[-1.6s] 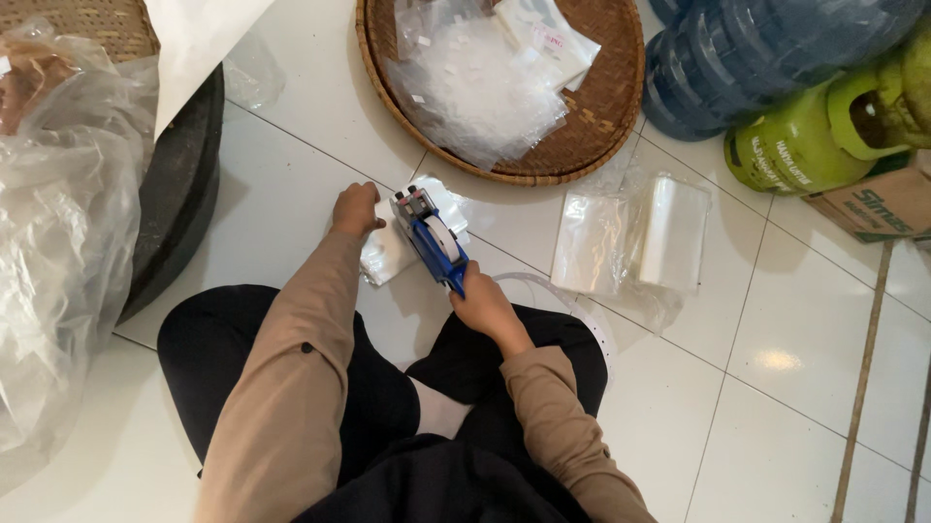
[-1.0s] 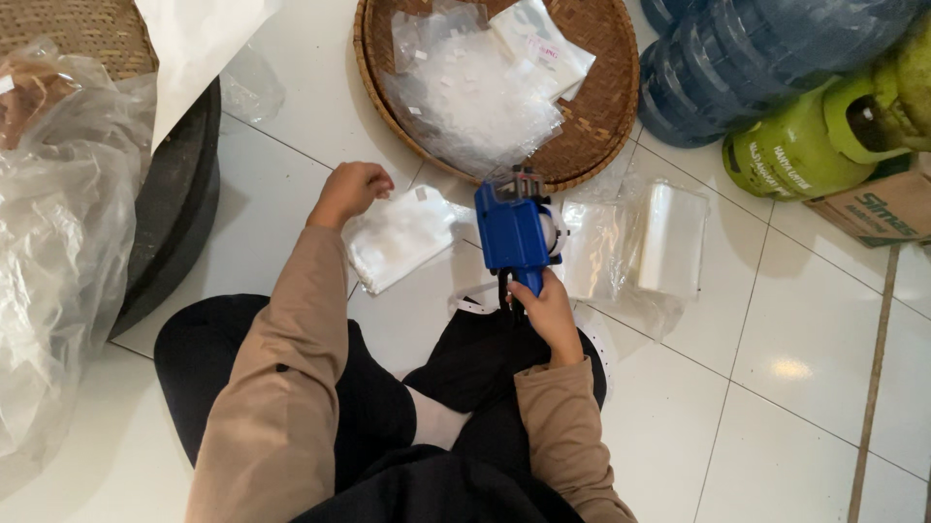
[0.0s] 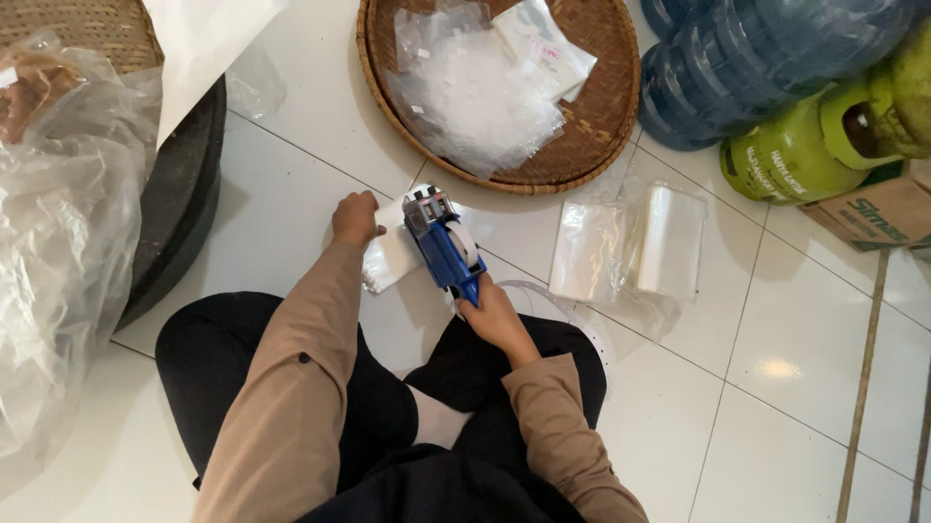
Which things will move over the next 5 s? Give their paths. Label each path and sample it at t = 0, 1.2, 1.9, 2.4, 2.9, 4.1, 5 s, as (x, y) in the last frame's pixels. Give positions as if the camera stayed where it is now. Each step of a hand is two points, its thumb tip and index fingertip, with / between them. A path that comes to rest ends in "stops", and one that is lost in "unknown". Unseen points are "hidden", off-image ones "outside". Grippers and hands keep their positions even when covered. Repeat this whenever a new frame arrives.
blue price label gun: (444, 244) (539, 225) (439, 242) (459, 274) (513, 244) (438, 240) (542, 225)
small clear plastic bag: (394, 244) (457, 119) hidden hidden hidden hidden hidden
small clear plastic bag: hidden (406, 239) (406, 239) (406, 239) (422, 227) hidden hidden
small clear plastic bag: hidden hidden hidden hidden hidden (395, 247) (445, 145)
left hand: (386, 231)/(374, 205) (411, 118)/(393, 102) (383, 236)/(375, 205) (383, 232)/(368, 206) (384, 198)/(374, 200) (387, 233)/(375, 204) (409, 123)/(414, 137)
right hand: (458, 299)/(473, 277) (527, 277)/(527, 268) (451, 295)/(471, 282) (477, 320)/(497, 309) (518, 293)/(524, 288) (450, 293)/(469, 281) (533, 274)/(537, 264)

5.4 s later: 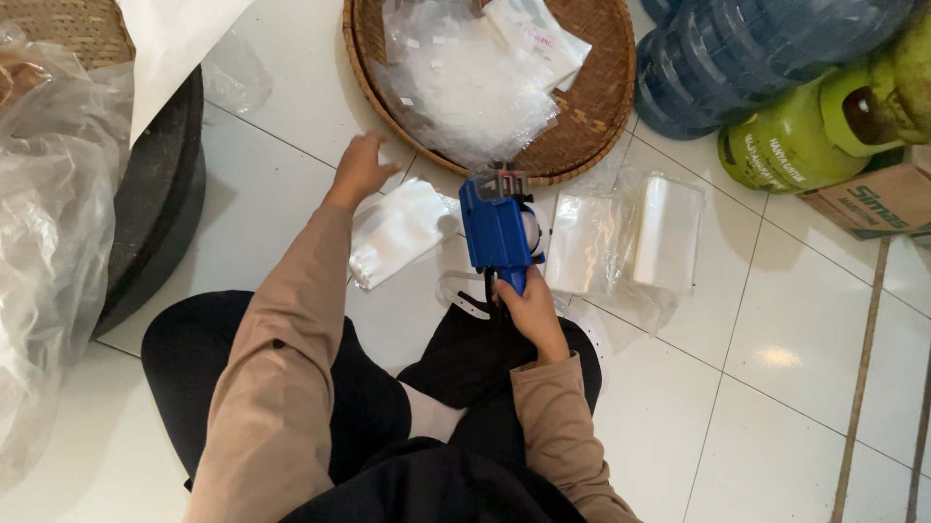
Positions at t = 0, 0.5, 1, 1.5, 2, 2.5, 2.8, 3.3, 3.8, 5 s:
blue price label gun: (499, 230) (427, 238) (450, 264) (515, 216) (520, 215) (520, 217) (507, 221) (428, 236) (449, 272) (479, 234)
small clear plastic bag: (402, 232) (402, 232) (402, 232) (400, 220) (454, 100) (464, 114) (459, 109) hidden hidden hidden
left hand: (403, 164)/(386, 132) (376, 227)/(365, 199) (360, 205)/(357, 200) (357, 177)/(367, 177) (406, 82)/(415, 85) (412, 88)/(408, 93) (410, 120)/(381, 93) (370, 231)/(367, 201) (372, 229)/(360, 202) (382, 214)/(368, 182)
right hand: (498, 282)/(510, 268) (443, 292)/(463, 278) (469, 311)/(488, 299) (508, 268)/(512, 255) (512, 266)/(515, 252) (511, 268)/(513, 255) (501, 273)/(506, 261) (444, 290)/(464, 277) (471, 318)/(486, 301) (481, 285)/(493, 278)

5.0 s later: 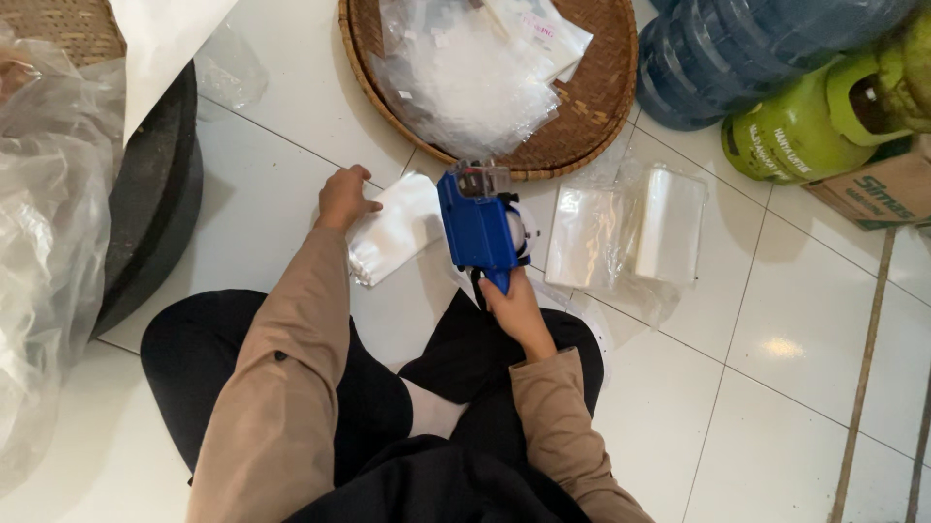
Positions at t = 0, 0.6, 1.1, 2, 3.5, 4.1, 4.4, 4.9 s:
blue price label gun: (480, 228) (431, 246) (487, 234) (532, 217) (451, 268) (516, 214) (528, 210) (527, 214)
small clear plastic bag: (397, 228) (397, 228) (397, 225) (458, 84) hidden hidden hidden hidden
small clear plastic bag: hidden hidden hidden (408, 219) (408, 219) (400, 204) (405, 164) (411, 77)
left hand: (382, 209)/(367, 177) (372, 221)/(365, 195) (360, 204)/(359, 201) (421, 69)/(399, 62) (368, 229)/(352, 202) (355, 196)/(354, 192) (353, 160)/(355, 168) (420, 134)/(411, 117)
right hand: (482, 280)/(494, 273) (452, 297)/(471, 279) (498, 283)/(513, 276) (524, 262)/(525, 257) (471, 313)/(492, 297) (502, 260)/(506, 250) (511, 258)/(515, 249) (509, 258)/(513, 251)

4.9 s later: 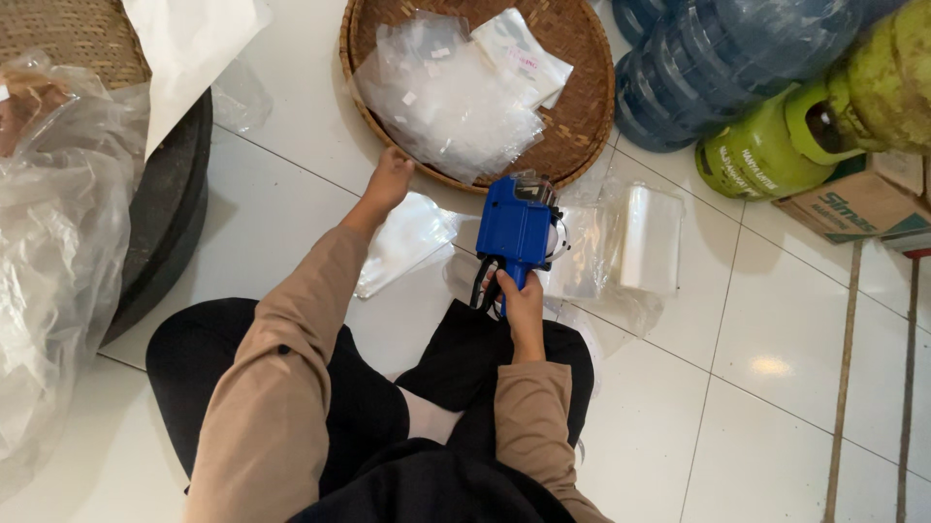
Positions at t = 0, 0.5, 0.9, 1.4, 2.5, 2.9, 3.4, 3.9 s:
blue price label gun: (516, 230) (459, 243) (431, 249) (422, 257) (469, 249) (476, 243) (492, 236) (514, 233)
small clear plastic bag: (406, 243) (406, 243) (406, 243) (406, 243) (406, 243) (386, 222) (402, 178) (446, 141)
left hand: (415, 156)/(407, 142) (369, 263)/(346, 217) (365, 257)/(358, 219) (362, 256)/(358, 214) (394, 268)/(379, 211) (348, 211)/(349, 211) (348, 170)/(355, 184) (412, 144)/(394, 127)
right hand: (501, 271)/(504, 265) (461, 291)/(483, 271) (442, 300)/(462, 279) (444, 307)/(460, 287) (479, 299)/(498, 282) (480, 293)/(499, 278) (494, 287)/(501, 276) (505, 279)/(511, 270)

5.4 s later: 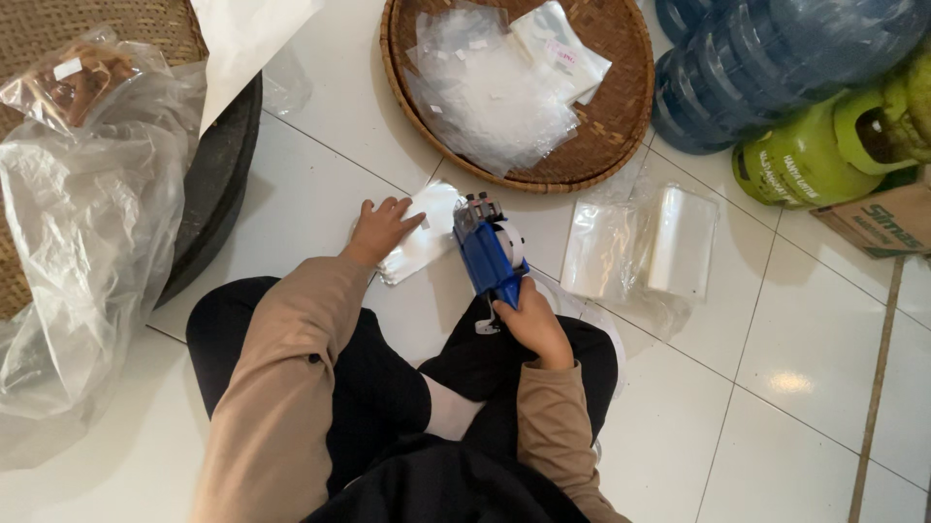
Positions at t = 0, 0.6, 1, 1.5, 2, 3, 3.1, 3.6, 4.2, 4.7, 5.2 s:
blue price label gun: (490, 250) (492, 245) (490, 246) (496, 243) (509, 240) (477, 241) (463, 245) (439, 241) (500, 244) (492, 245) (500, 241)
small clear plastic bag: (422, 232) (422, 232) (422, 232) (423, 227) (428, 202) hidden hidden hidden hidden hidden hidden
left hand: (396, 225)/(424, 210) (391, 243)/(429, 216) (386, 245)/(428, 219) (400, 242)/(407, 197) (382, 174)/(383, 179) (393, 237)/(383, 208) (393, 237)/(383, 211) (391, 227)/(388, 204) (405, 232)/(426, 221) (403, 234)/(428, 213) (379, 214)/(377, 211)
right hand: (497, 303)/(517, 290) (500, 301)/(521, 283) (499, 300)/(521, 280) (504, 297)/(522, 279) (512, 291)/(529, 277) (482, 293)/(506, 267) (472, 300)/(495, 275) (458, 294)/(477, 275) (504, 298)/(525, 284) stops

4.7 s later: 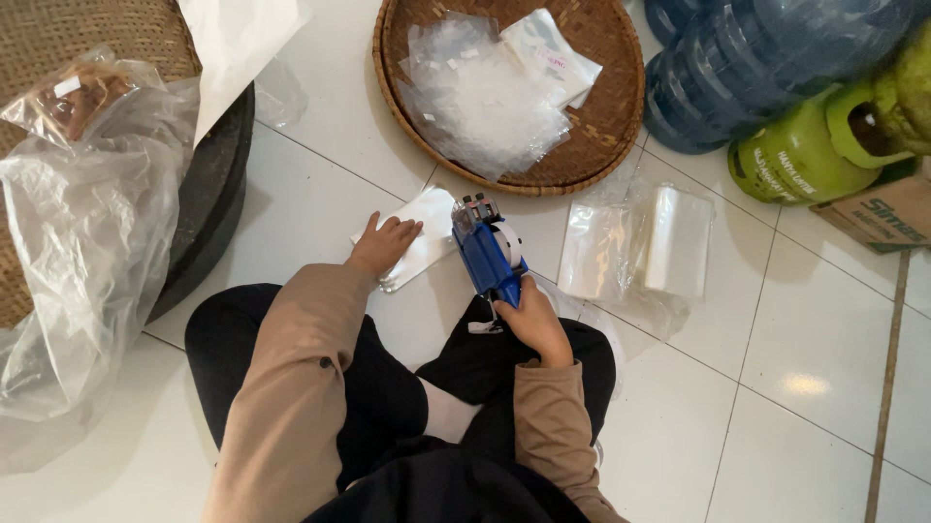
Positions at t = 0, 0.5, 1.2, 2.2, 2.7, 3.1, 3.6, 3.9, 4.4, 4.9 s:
blue price label gun: (487, 248) (495, 244) (579, 223) (453, 243) (458, 265) (523, 234) (551, 229) (530, 231) (442, 244) (472, 257)
small clear plastic bag: (419, 235) (415, 237) (479, 143) hidden hidden hidden hidden hidden hidden hidden
small clear plastic bag: hidden hidden (415, 241) (415, 241) (415, 241) (419, 232) (443, 156) (454, 120) hidden hidden
left hand: (400, 241)/(424, 219) (376, 222)/(374, 219) (430, 132)/(429, 132) (395, 239)/(386, 214) (394, 238)/(383, 216) (377, 220)/(383, 219) (415, 171)/(419, 171) (427, 218)/(409, 181) (395, 234)/(387, 213) (389, 230)/(380, 212)
right hand: (497, 303)/(519, 283) (501, 299)/(522, 282) (555, 269)/(563, 259) (464, 295)/(484, 282) (477, 316)/(497, 294) (517, 283)/(529, 277) (539, 274)/(543, 264) (522, 279)/(528, 268) (455, 297)/(476, 279) (484, 306)/(504, 289)

